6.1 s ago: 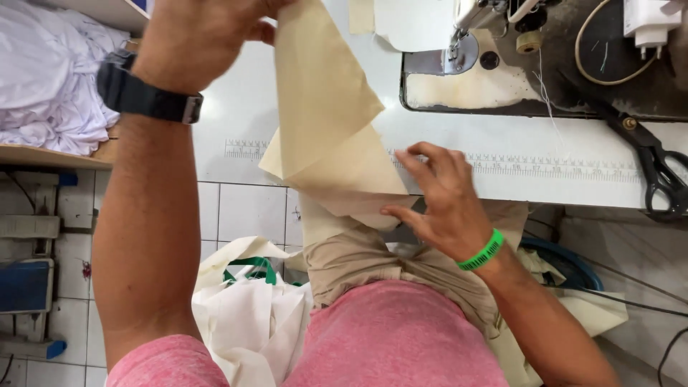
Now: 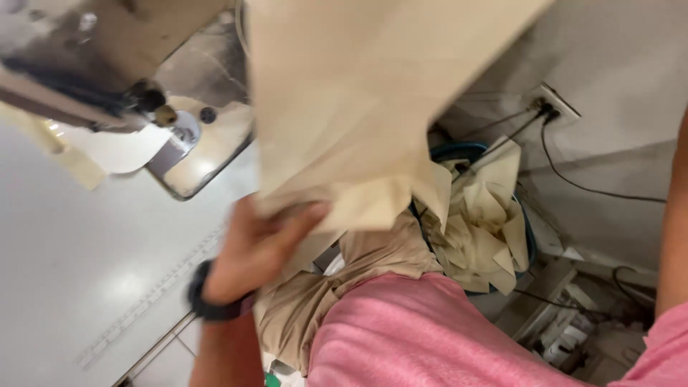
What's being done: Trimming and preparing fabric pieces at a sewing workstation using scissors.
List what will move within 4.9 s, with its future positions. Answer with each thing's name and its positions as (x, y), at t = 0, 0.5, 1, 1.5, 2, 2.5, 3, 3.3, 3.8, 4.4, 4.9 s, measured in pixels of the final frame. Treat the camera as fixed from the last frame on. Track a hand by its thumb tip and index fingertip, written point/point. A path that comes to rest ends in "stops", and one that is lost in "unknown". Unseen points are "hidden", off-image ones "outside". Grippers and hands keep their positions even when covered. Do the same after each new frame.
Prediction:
black tailor's scissors: hidden (303, 122) (303, 122) (316, 95) (288, 154) (210, 254) (178, 267) (187, 261) (260, 138) (213, 157) (213, 157)
cream fabric strip: (349, 118) (86, 247) (64, 262) (108, 264) (94, 282) (100, 261) (116, 249) (127, 243) (67, 260) (82, 241) (146, 236)
left hand: (315, 210)/(321, 196) (16, 276)/outside (156, 237)/(122, 231) (132, 260)/(133, 236) (137, 286)/(140, 245) (149, 278)/(161, 245) (181, 261)/(167, 212) (197, 257)/(181, 205) (160, 256)/(88, 219) (127, 237)/(103, 232) (34, 260)/(37, 256)

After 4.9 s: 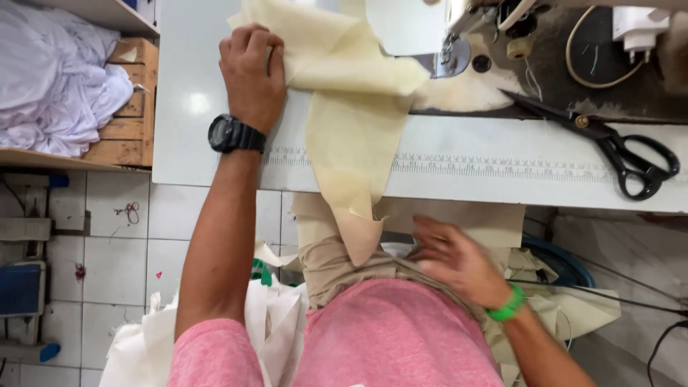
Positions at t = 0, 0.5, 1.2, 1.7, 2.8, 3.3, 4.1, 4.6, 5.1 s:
cream fabric strip: (349, 108) (348, 125) (396, 130) (398, 130) (452, 148) (467, 152) (384, 148) (352, 155) (387, 158)
left hand: (277, 50)/(281, 50) (263, 38)/(248, 18) outside (44, 25)/(45, 23) (363, 112)/(364, 90) (361, 96)/(363, 74) outside (356, 61)/(361, 59) (380, 130)/(372, 76)
right hand: (419, 269)/(428, 241) (356, 299)/(331, 241) (592, 182)/(601, 159) (622, 162)/(635, 139) unknown

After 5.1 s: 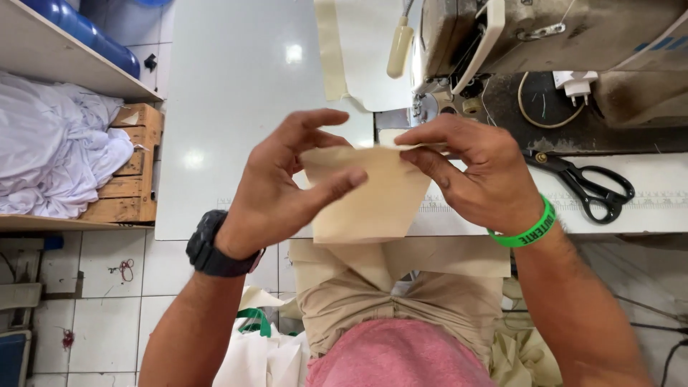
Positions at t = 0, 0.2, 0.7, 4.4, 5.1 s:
cream fabric strip: (365, 193) (380, 197) (268, 250) hidden hidden
cream fabric strip: hidden hidden hidden (638, 220) (438, 190)
left hand: (357, 170)/(347, 128) (370, 179)/(369, 166) (154, 224)/(148, 209) (409, 182)/(426, 150) (397, 237)/(397, 226)
right hand: (409, 152)/(400, 145) (403, 150)/(391, 138) (407, 310)/(388, 299) unknown

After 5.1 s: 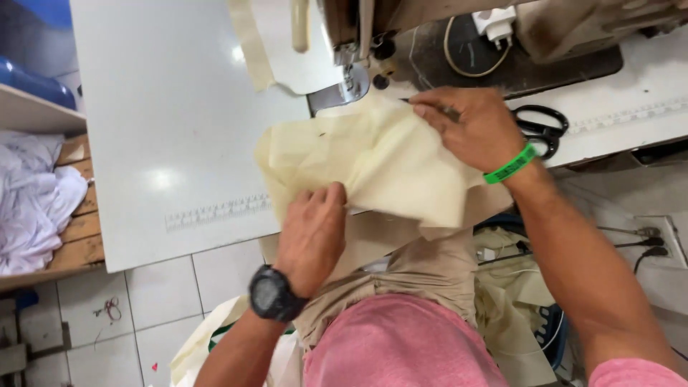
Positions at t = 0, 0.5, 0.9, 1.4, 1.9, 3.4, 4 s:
black tailor's scissors: (521, 126) (496, 112) (506, 211) (496, 210) (520, 122) (510, 112) (510, 112)
cream fabric strip: (371, 161) (354, 189) (369, 185) (376, 192) (360, 171) (292, 165) (259, 234)
left hand: (345, 216)/(341, 206) (325, 184)/(325, 160) (365, 184)/(371, 153) (383, 189)/(390, 153) (315, 157)/(315, 104) (59, 170)/(50, 153) outside/(3, 265)
right hand: (422, 107)/(415, 99) (436, 96)/(431, 89) (405, 202)/(419, 173) (409, 183)/(400, 165) (484, 112)/(437, 80) (452, 167)/(466, 127) (484, 218)/(483, 198)

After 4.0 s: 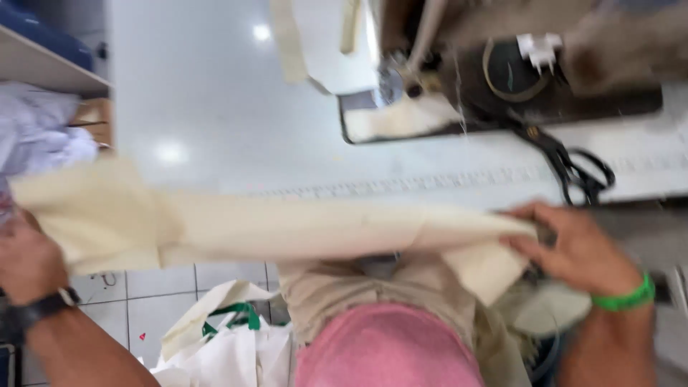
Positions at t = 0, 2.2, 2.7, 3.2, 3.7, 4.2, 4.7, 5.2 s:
black tailor's scissors: (543, 142) (543, 142) (543, 142) (543, 142) (562, 162) (558, 245) (541, 249) (550, 202)
cream fabric strip: hidden (650, 366) (547, 258) (350, 188) (373, 207) (372, 210) (374, 214) (372, 208)
right hand: (508, 245)/(508, 225) outside (595, 274)/(581, 215) (462, 174)/(449, 165) (495, 130)/(508, 110) (463, 216)/(482, 194) (434, 215)/(442, 192) (499, 170)/(471, 133)

